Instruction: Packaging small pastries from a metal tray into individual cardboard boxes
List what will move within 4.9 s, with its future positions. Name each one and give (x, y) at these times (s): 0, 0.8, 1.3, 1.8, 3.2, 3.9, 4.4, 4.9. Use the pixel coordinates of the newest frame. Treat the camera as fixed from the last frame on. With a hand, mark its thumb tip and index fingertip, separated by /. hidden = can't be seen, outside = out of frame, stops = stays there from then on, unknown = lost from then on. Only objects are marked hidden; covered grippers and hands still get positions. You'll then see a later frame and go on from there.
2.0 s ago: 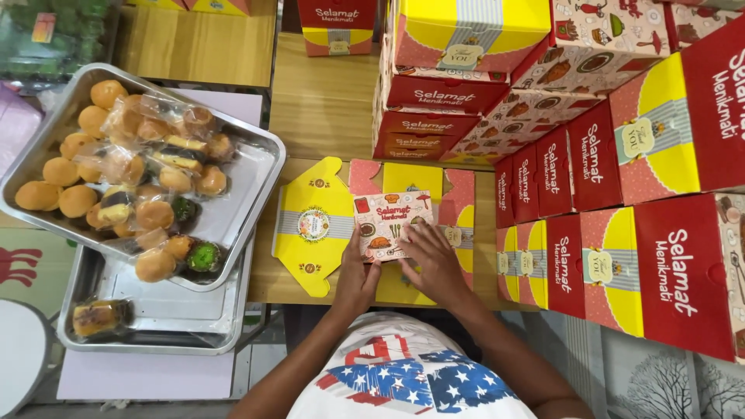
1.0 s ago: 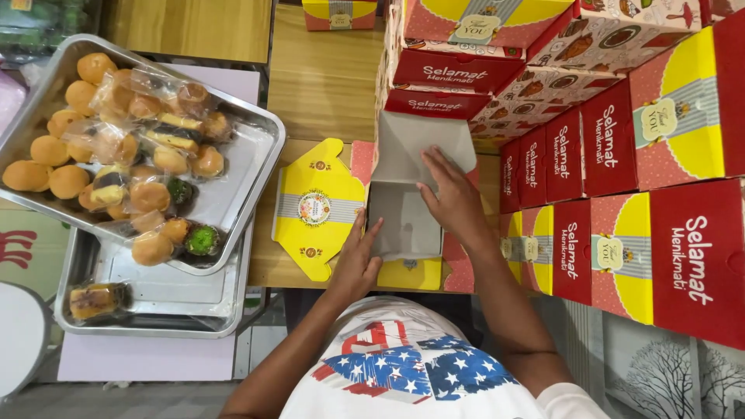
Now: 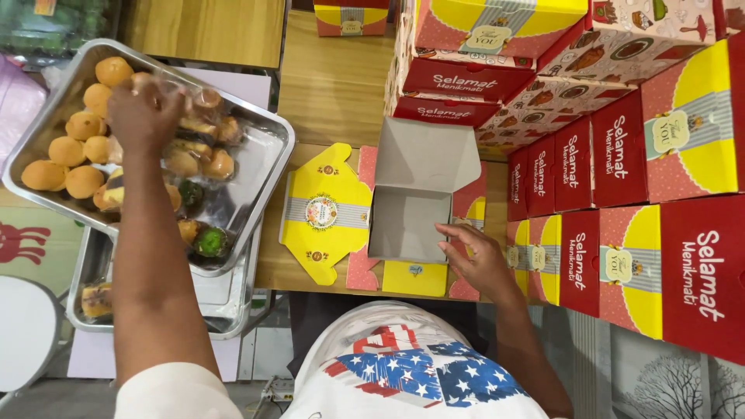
small brown wrapped pastry: (206, 102) (202, 115) (249, 126) (398, 221) (425, 234) (420, 239) stops
left hand: (184, 88)/(161, 95) (157, 95)/(163, 116) (227, 114)/(223, 120) (393, 211)/(382, 220) (418, 231)/(401, 219) (417, 229)/(400, 207) (426, 252)/(415, 220) (424, 253)/(418, 220)
right hand: (442, 248)/(438, 226) (441, 247)/(436, 226) (432, 248)/(426, 226) (382, 236)/(407, 202) (442, 213)/(432, 199) (445, 213)/(435, 209) (469, 205)/(470, 183) (453, 202)/(458, 212)

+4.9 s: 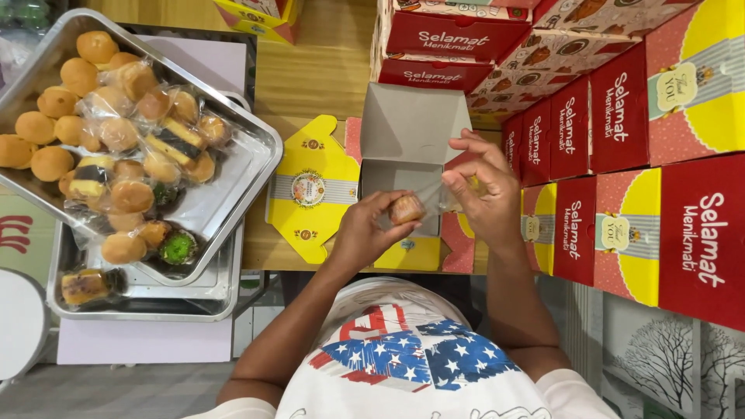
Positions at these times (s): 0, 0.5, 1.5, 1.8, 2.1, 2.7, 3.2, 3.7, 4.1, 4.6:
small brown wrapped pastry: (405, 209) (376, 191) (406, 213) (405, 208) (399, 221) (397, 213) (384, 220) (384, 218) (387, 220) (392, 215)
left hand: (414, 228)/(408, 193) (395, 195)/(384, 177) (420, 226)/(418, 193) (402, 202)/(407, 192) (394, 198)/(391, 196) (385, 191)/(384, 202) (371, 182)/(372, 194) (364, 182)/(368, 194) (366, 178)/(373, 193) (368, 185)/(374, 196)
right hand: (443, 172)/(449, 183) (425, 199)/(424, 186) (421, 193)/(417, 189) (429, 188)/(414, 184) (423, 192)/(428, 168) (427, 192)/(457, 152) (431, 211)/(430, 190) (420, 207)/(410, 198) (419, 205)/(416, 199) (420, 205)/(429, 205)

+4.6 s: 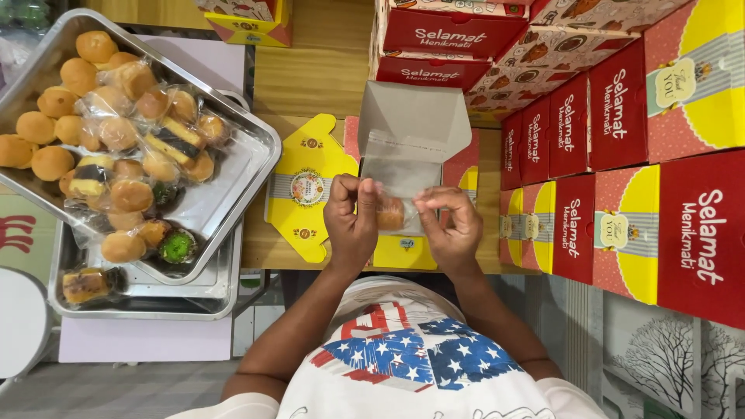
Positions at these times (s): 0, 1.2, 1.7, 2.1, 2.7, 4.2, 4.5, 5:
small brown wrapped pastry: (390, 213) (396, 218) (401, 209) (401, 221) (404, 210) (388, 188) (386, 186) (378, 182)
left hand: (367, 183)/(372, 194) (379, 193)/(408, 192) (402, 220)/(399, 188) (383, 207)/(412, 199) (416, 222)/(408, 191) (369, 203)/(350, 167) (368, 212)/(357, 169) (369, 213)/(357, 170)
right hand: (418, 204)/(427, 204) (425, 227)/(423, 215) (421, 225)/(426, 218) (420, 212)/(427, 207) (421, 208)/(433, 190) (388, 207)/(394, 198) (386, 199)/(391, 197) (397, 199)/(382, 183)

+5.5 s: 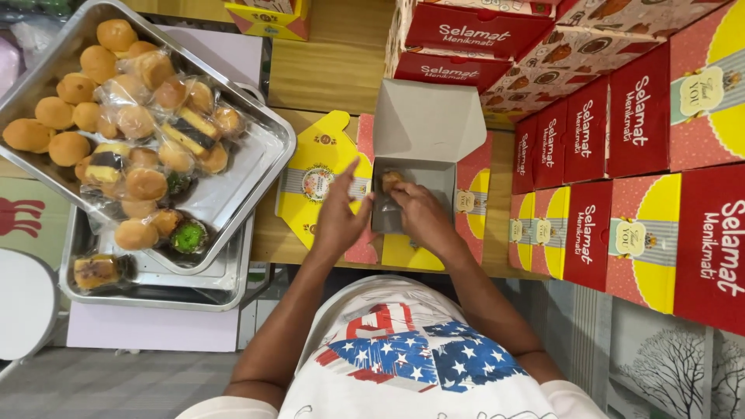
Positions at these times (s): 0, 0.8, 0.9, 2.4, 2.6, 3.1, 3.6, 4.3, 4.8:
wrapped yellow and black layer cake: (191, 132) (198, 114) (206, 123) (429, 185) stops
wrapped round golden bun: (176, 156) (176, 156) (176, 156) (176, 156) (176, 156) (176, 156) (180, 153) (267, 153) (409, 223)
left hand: (369, 198)/(354, 157) (196, 137)/(193, 127) (200, 145)/(201, 133) (397, 215)/(391, 200) (395, 221)/(387, 197) (313, 188)/(292, 159) (212, 156)/(160, 147) (249, 168)/(262, 152) (390, 213)/(412, 203)
right hand: (406, 207)/(388, 191) (411, 212)/(397, 198) (413, 211)/(398, 197) (433, 202)/(428, 190) (422, 202)/(419, 199) (415, 218)/(414, 204) (411, 218)/(411, 202) (414, 221)/(408, 211) (429, 200)/(425, 196)

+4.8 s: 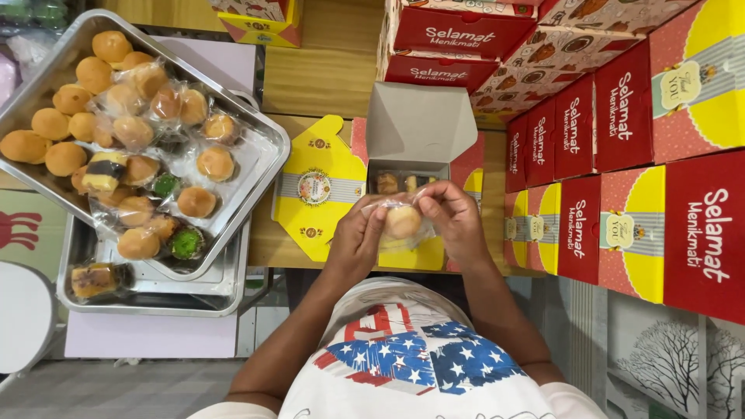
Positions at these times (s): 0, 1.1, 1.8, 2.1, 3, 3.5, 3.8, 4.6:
wrapped round golden bun: (403, 221) (401, 202) (384, 216) (383, 216) (419, 191) (402, 192) (402, 200) (403, 208)
left hand: (383, 211)/(405, 201) (396, 217)/(395, 188) (362, 197)/(342, 160) (344, 280)/(380, 249) (383, 188)/(377, 156) (396, 186)/(400, 166) (380, 177)/(400, 168) (403, 223)/(397, 178)
right hand: (422, 199)/(418, 195) (429, 210)/(437, 161) (409, 198)/(401, 178) (398, 222)/(383, 194) (436, 184)/(435, 171) (405, 216)/(421, 159) (444, 184)/(424, 167) (427, 191)/(438, 157)

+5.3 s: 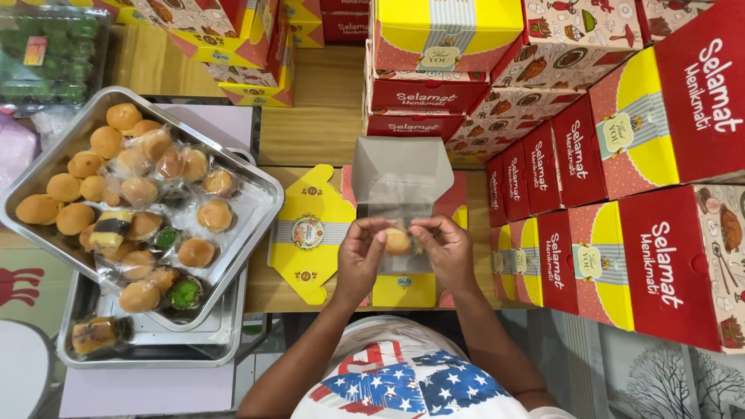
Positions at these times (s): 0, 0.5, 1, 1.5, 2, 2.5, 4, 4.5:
patterned cardboard snack box: (396, 216) (396, 216) (396, 216) (396, 216) (396, 216) (396, 216) (398, 235) (400, 237)
wrapped round golden bun: (396, 241) (393, 241) (390, 252) (385, 250) (389, 237) (383, 247) (376, 258) hidden
left hand: (385, 233)/(387, 227) (377, 228)/(382, 233) (376, 226)/(378, 238) (369, 224)/(370, 240) (372, 221)/(379, 220) (338, 217)/(336, 206) (360, 218)/(365, 193) (365, 262)/(360, 219)
right hand: (411, 230)/(412, 224) (410, 233)/(428, 206) (414, 234)/(404, 226) (409, 243)/(401, 236) (387, 258)/(396, 212) (384, 256)/(379, 231) (445, 214)/(443, 195) (422, 260)/(434, 223)

